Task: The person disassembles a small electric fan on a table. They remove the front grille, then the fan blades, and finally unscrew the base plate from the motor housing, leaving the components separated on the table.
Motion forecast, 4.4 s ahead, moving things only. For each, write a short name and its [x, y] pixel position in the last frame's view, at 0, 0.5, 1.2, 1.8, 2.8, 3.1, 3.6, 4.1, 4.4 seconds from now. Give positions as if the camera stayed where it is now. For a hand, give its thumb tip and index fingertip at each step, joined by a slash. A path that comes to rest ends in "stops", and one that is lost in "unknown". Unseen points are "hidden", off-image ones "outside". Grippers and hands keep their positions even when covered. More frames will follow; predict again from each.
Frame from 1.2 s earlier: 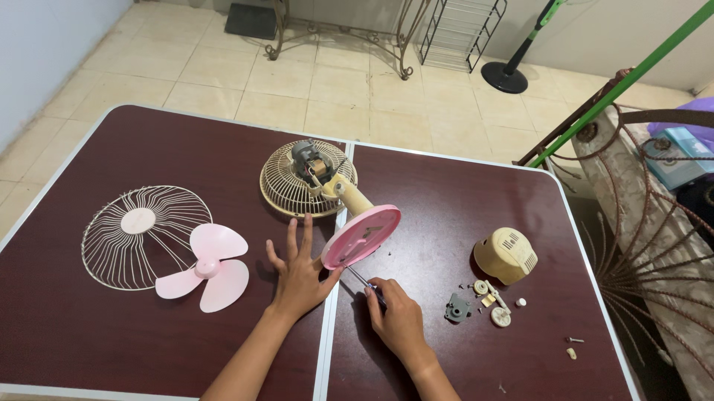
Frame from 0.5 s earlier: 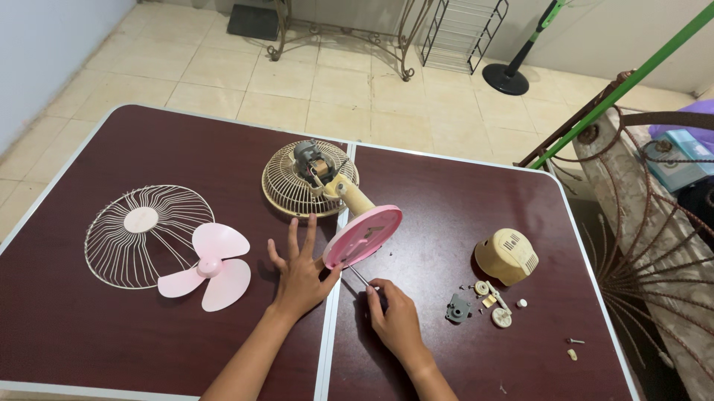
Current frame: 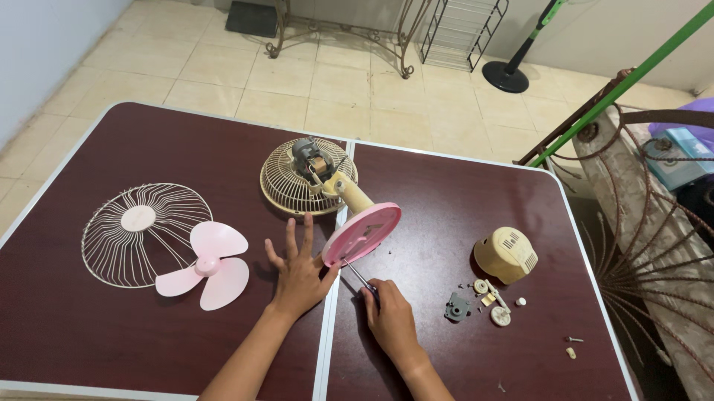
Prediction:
left hand: [338, 263]/[340, 237] [340, 265]/[323, 225] [340, 264]/[328, 228] [341, 264]/[328, 227] [338, 263]/[327, 226] stops

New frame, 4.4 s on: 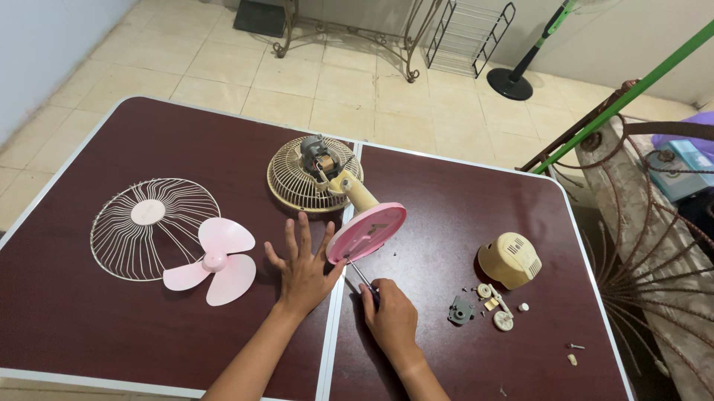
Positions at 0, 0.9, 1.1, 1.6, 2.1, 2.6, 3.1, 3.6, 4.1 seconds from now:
screwdriver with dark handle: [367, 283] [363, 277] [364, 276] [369, 271] [370, 270] [370, 268] [370, 271] [366, 272] [372, 272]
left hand: [344, 262]/[331, 225] [343, 258]/[326, 219] [344, 255]/[327, 216] [348, 249]/[334, 211] [348, 248]/[336, 210] [347, 248]/[336, 211] [347, 249]/[332, 209] [349, 251]/[330, 209] [350, 251]/[324, 219]
right hand: [364, 287]/[374, 288] [362, 280]/[366, 285] [363, 279]/[368, 281] [368, 274]/[372, 278] [369, 271]/[371, 276] [366, 271]/[372, 270] [363, 274]/[371, 271] [360, 278]/[369, 273] [366, 275]/[373, 272]

